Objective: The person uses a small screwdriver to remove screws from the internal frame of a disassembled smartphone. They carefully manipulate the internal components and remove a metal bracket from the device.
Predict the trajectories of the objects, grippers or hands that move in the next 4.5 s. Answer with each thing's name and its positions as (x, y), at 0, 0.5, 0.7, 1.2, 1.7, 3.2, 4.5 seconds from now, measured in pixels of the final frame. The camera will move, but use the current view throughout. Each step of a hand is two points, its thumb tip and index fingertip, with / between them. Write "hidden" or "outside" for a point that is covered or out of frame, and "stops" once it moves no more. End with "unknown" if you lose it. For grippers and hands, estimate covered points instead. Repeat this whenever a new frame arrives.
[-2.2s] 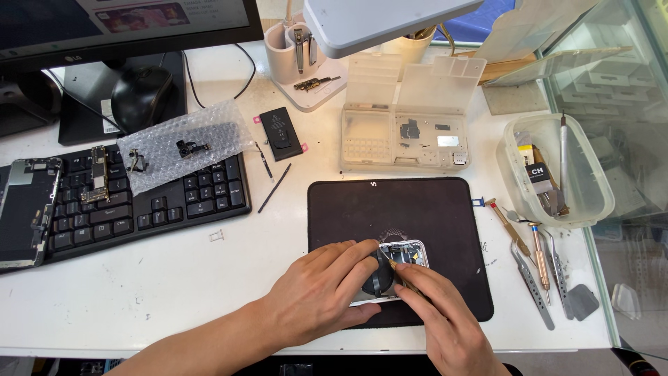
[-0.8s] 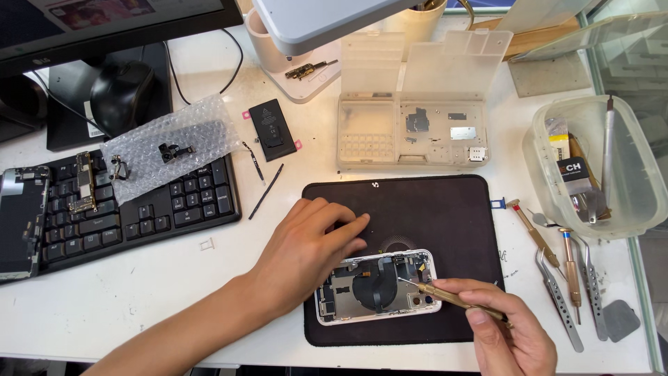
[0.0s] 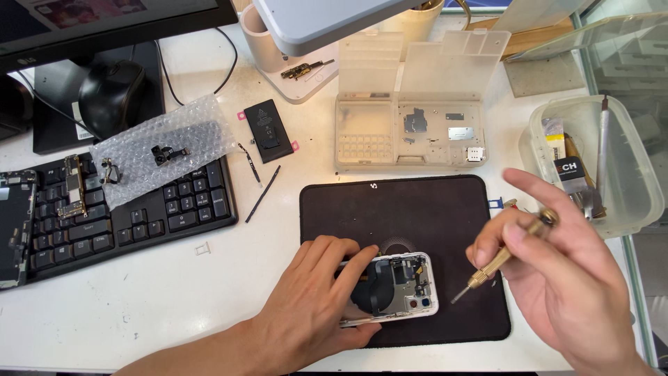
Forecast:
open white smartphone housing: (376, 289) (381, 291) (379, 292) (373, 295) (363, 293) stops
small brass screwdriver with black cap: (501, 259) (455, 250) (443, 264) (438, 273) (425, 280) (426, 274) (424, 269)
left hand: (370, 332)/(370, 251) (371, 326)/(388, 274) (378, 327)/(390, 275) (383, 276)/(371, 266) (375, 275)/(362, 269) (376, 279)/(350, 278) (371, 272)/(348, 274)
right hand: (520, 233)/(503, 181) (419, 250)/(408, 233) (413, 274)/(403, 263) (406, 277)/(396, 263) (399, 280)/(396, 262) (406, 284)/(384, 271) (404, 277)/(381, 264)

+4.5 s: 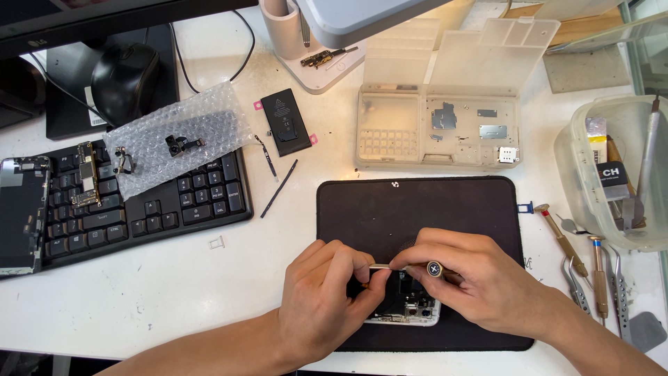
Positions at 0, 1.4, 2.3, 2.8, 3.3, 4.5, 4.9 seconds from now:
small brass screwdriver with black cap: (444, 273) (444, 270) (439, 267) (448, 265) (443, 259) (438, 280) (448, 258)
right hand: (421, 280)/(397, 266) (419, 276)/(398, 266) (420, 274)/(399, 262) (432, 274)/(415, 267) (427, 268)/(413, 267) (422, 280)/(414, 255) (429, 269)/(415, 262)

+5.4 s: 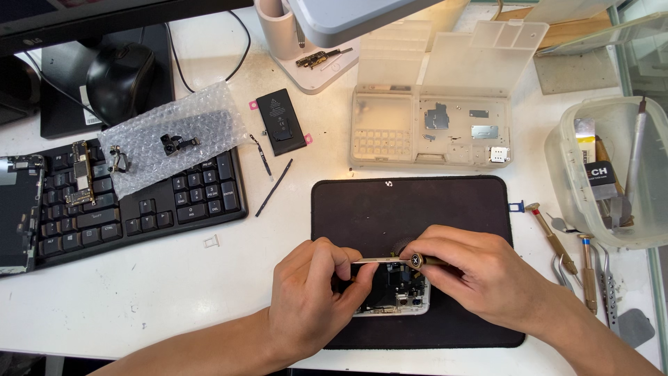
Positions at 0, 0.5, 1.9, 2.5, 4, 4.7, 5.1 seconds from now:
open white smartphone housing: (365, 288) (367, 287) (376, 288) (396, 294) (394, 293) (396, 295) (397, 298)
small brass screwdriver with black cap: (432, 261) (433, 262) (569, 266) (518, 322) (441, 312) (437, 312) (429, 307)
left hand: (374, 264)/(345, 269) (373, 263)/(343, 263) (391, 304)/(368, 258) (405, 334)/(401, 275) (406, 340)/(403, 275) stops
right hand: (422, 271)/(409, 253) (420, 269)/(409, 251) (591, 262)/(537, 241) (500, 313)/(539, 304) (435, 323)/(437, 311) (427, 329)/(428, 305) (422, 337)/(419, 313)

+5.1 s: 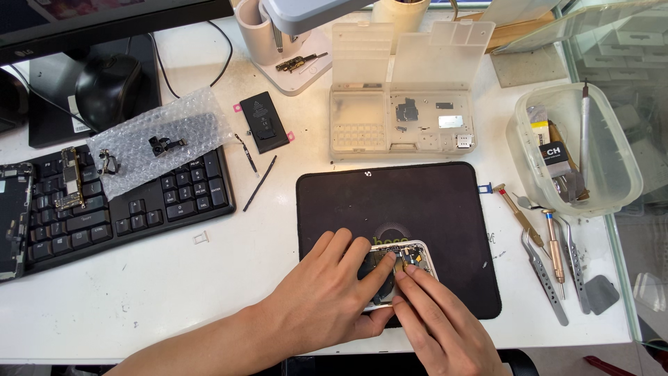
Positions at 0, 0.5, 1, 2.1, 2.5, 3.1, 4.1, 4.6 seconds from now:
small brass screwdriver with black cap: (408, 284) (409, 294) (414, 292) (415, 297) (416, 297) (412, 297) (417, 296) (419, 284)
right hand: (403, 313)/(399, 290) (400, 307)/(396, 287) (404, 313)/(397, 287) (405, 315)/(396, 289) (409, 320)/(397, 291) (407, 322)/(393, 292) (416, 337)/(408, 310) (423, 308)/(419, 293)

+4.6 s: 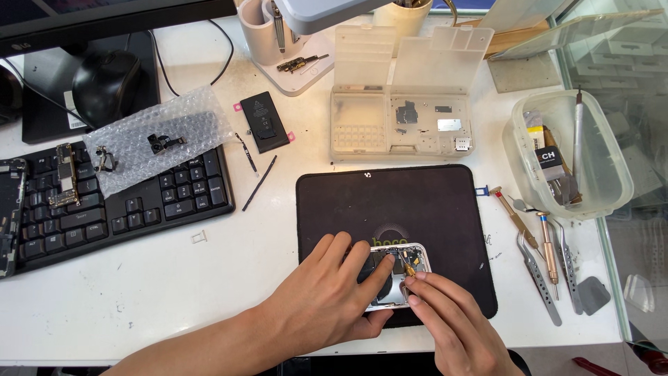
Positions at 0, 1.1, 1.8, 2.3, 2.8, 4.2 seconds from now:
small brass screwdriver with black cap: (421, 284) (455, 244) (444, 240) (463, 293) (440, 297) (427, 295)
left hand: (382, 318)/(380, 260) (379, 318)/(385, 258) (383, 314)/(386, 257) (390, 316)/(387, 256) (382, 313)/(397, 255) (385, 318)/(395, 260)
right hand: (424, 308)/(420, 293) (443, 248)/(430, 229) (444, 257)/(419, 218) (451, 290)/(467, 281) (442, 313)/(435, 295) (421, 312)/(414, 290)

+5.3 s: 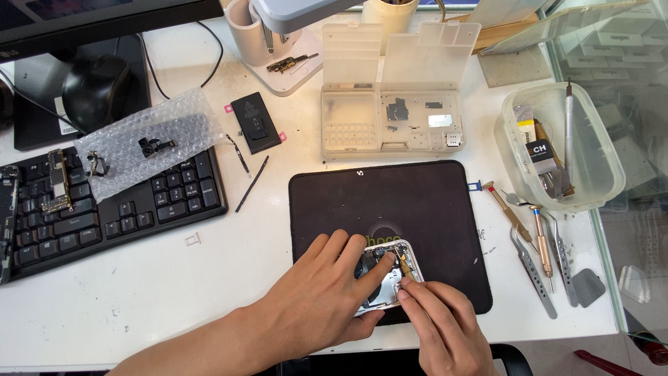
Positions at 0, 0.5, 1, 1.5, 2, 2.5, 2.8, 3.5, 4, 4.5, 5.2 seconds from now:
right hand: (414, 310)/(404, 289) (414, 311)/(406, 290) (402, 312)/(396, 287) (402, 310)/(395, 286) (406, 312)/(398, 284) (406, 301)/(401, 274) (409, 312)/(399, 283) (409, 312)/(399, 281) (405, 318)/(394, 287) (415, 308)/(405, 285) (410, 305)/(400, 288)

